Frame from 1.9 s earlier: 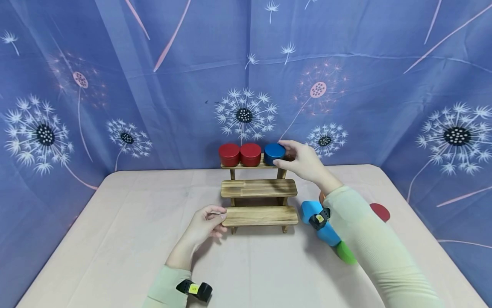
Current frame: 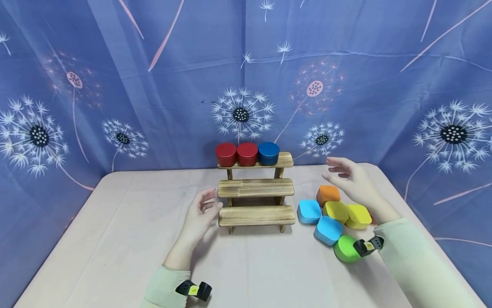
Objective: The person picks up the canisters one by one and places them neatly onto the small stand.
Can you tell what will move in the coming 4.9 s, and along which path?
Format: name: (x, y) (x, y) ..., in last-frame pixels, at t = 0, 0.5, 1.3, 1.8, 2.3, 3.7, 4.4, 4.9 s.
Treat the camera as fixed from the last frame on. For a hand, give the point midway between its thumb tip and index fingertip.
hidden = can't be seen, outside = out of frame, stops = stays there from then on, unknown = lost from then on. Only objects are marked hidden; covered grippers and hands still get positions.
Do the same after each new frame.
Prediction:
red round canister: (374, 220) (374, 220) (374, 220) (374, 220) (374, 220) (374, 220) (371, 209) (372, 209)
left hand: (221, 197) (223, 188) (227, 188) (227, 188) (226, 187) (230, 188) stops
right hand: (327, 166) (344, 173) (361, 187) (369, 197) (375, 201) (374, 200) (376, 209) (376, 208)

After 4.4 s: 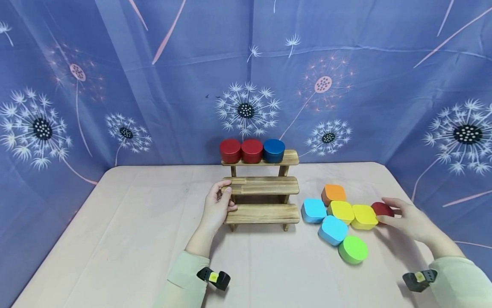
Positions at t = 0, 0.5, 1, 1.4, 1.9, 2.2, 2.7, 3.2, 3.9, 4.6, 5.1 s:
red round canister: (382, 211) (382, 211) (383, 211) (385, 198) (366, 182) (356, 175) (340, 164) (325, 157) (305, 155) (295, 150) (295, 150)
right hand: (382, 209) (383, 208) (384, 209) (388, 194) (370, 178) (360, 171) (344, 161) (327, 153) (307, 149) (298, 145) (305, 149)

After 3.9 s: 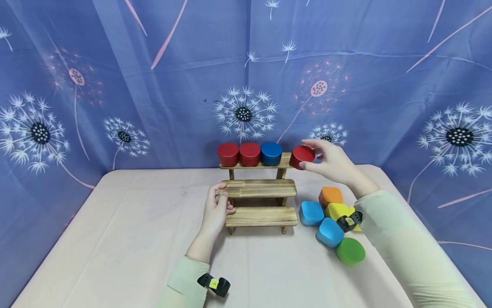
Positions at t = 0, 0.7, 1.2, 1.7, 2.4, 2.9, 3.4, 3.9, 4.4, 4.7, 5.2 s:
red round canister: (302, 157) (293, 153) stops
right hand: (304, 152) (295, 148) (302, 152) (311, 168) (306, 168) unknown

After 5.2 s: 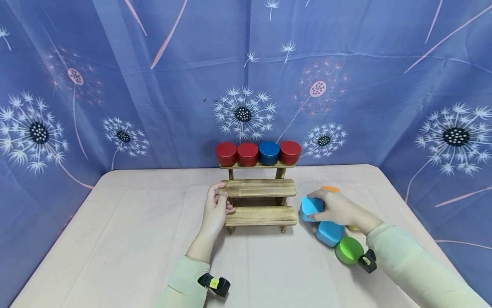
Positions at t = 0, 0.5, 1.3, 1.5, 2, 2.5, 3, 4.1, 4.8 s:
light blue square canister: (312, 209) (315, 198) (300, 187) (295, 187) (294, 186) (286, 186) (273, 187) (251, 184) (243, 182)
right hand: (312, 207) (315, 195) (301, 183) (297, 183) (299, 183) (293, 186) (281, 189) (257, 186) (249, 184)

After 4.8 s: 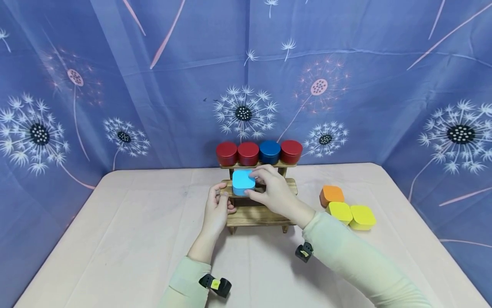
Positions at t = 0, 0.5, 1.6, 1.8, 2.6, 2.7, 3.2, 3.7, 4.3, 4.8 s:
right hand: (250, 184) (257, 185) (311, 190) (319, 191) (344, 196) (346, 199) (347, 204) (349, 211) (352, 214) (357, 203)

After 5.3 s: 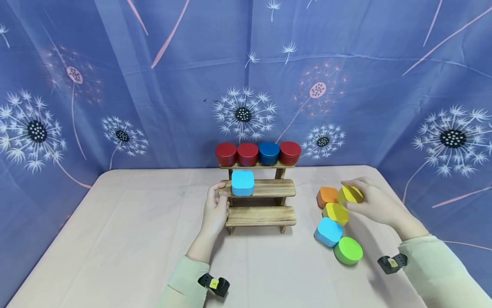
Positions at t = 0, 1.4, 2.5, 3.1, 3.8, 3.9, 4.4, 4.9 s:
yellow square canister: (351, 196) (310, 182) (284, 186) (280, 186) (265, 185) stops
right hand: (346, 193) (305, 179) (283, 187) (291, 187) (276, 184) (274, 183) (282, 183) (303, 190)

